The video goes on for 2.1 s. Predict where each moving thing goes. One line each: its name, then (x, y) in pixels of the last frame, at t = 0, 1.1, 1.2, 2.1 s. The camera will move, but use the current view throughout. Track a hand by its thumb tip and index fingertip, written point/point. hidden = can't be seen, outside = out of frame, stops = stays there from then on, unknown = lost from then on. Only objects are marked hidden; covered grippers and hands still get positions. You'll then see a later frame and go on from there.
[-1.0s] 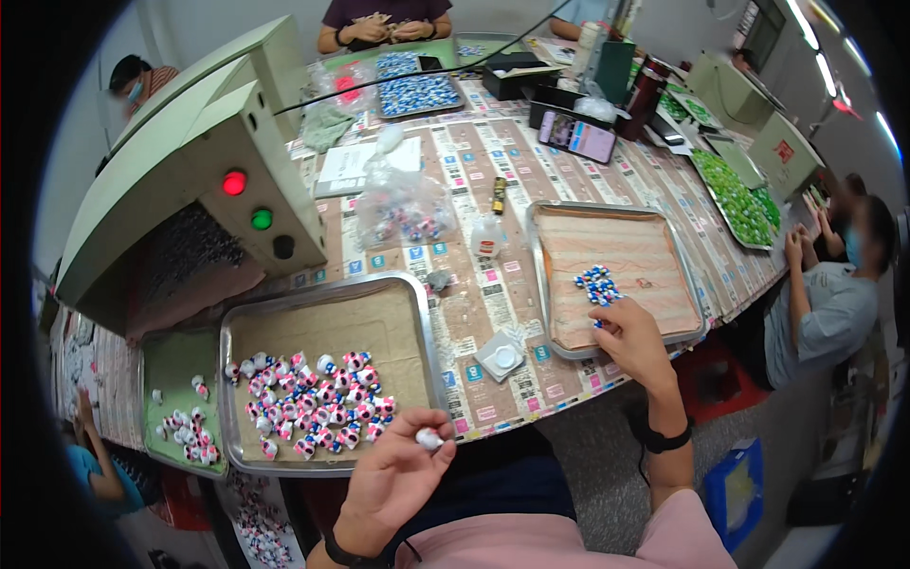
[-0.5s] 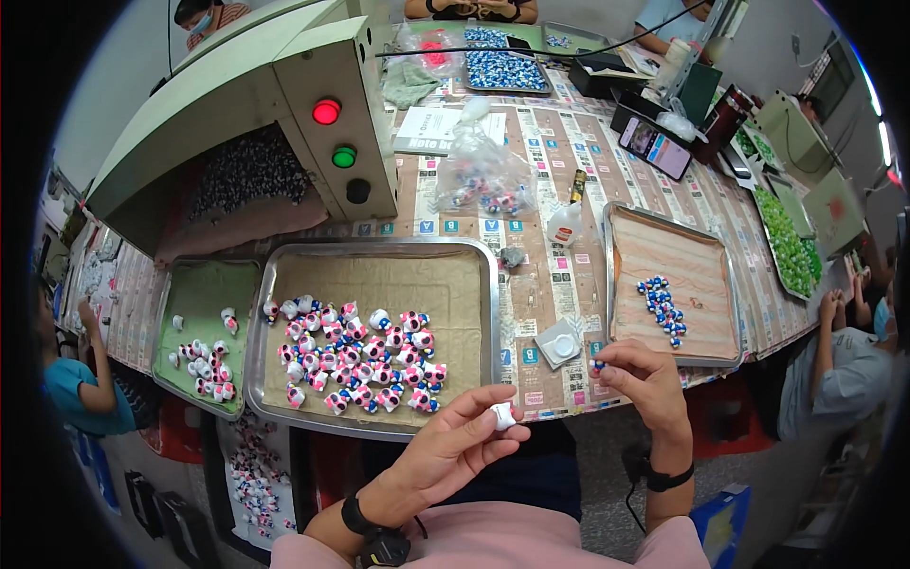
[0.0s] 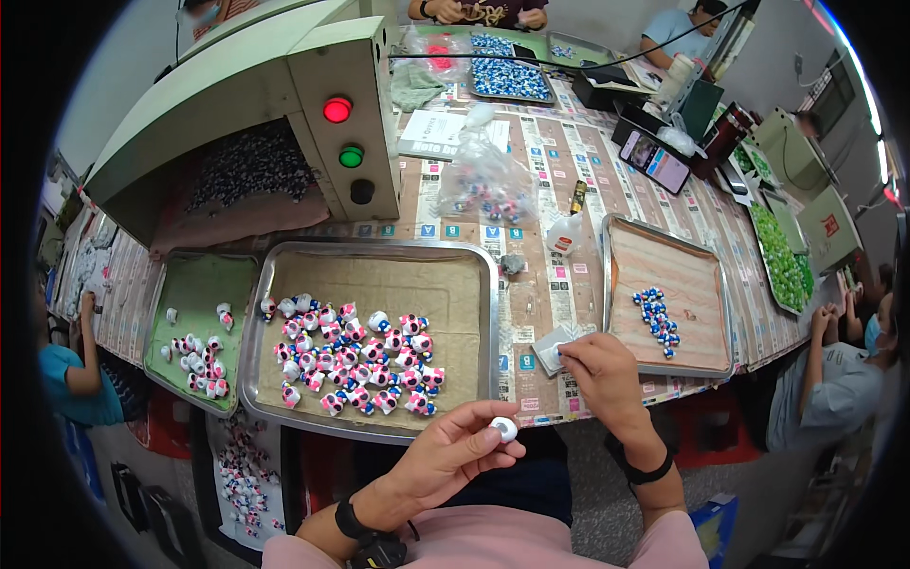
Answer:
left hand: (491, 433)/(513, 407) (516, 444)/(523, 421) (516, 448)/(522, 424) (277, 385)/(253, 351)
right hand: (569, 360)/(568, 348) (539, 439)/(537, 422) (537, 444)/(536, 427) (562, 428)/(563, 420)

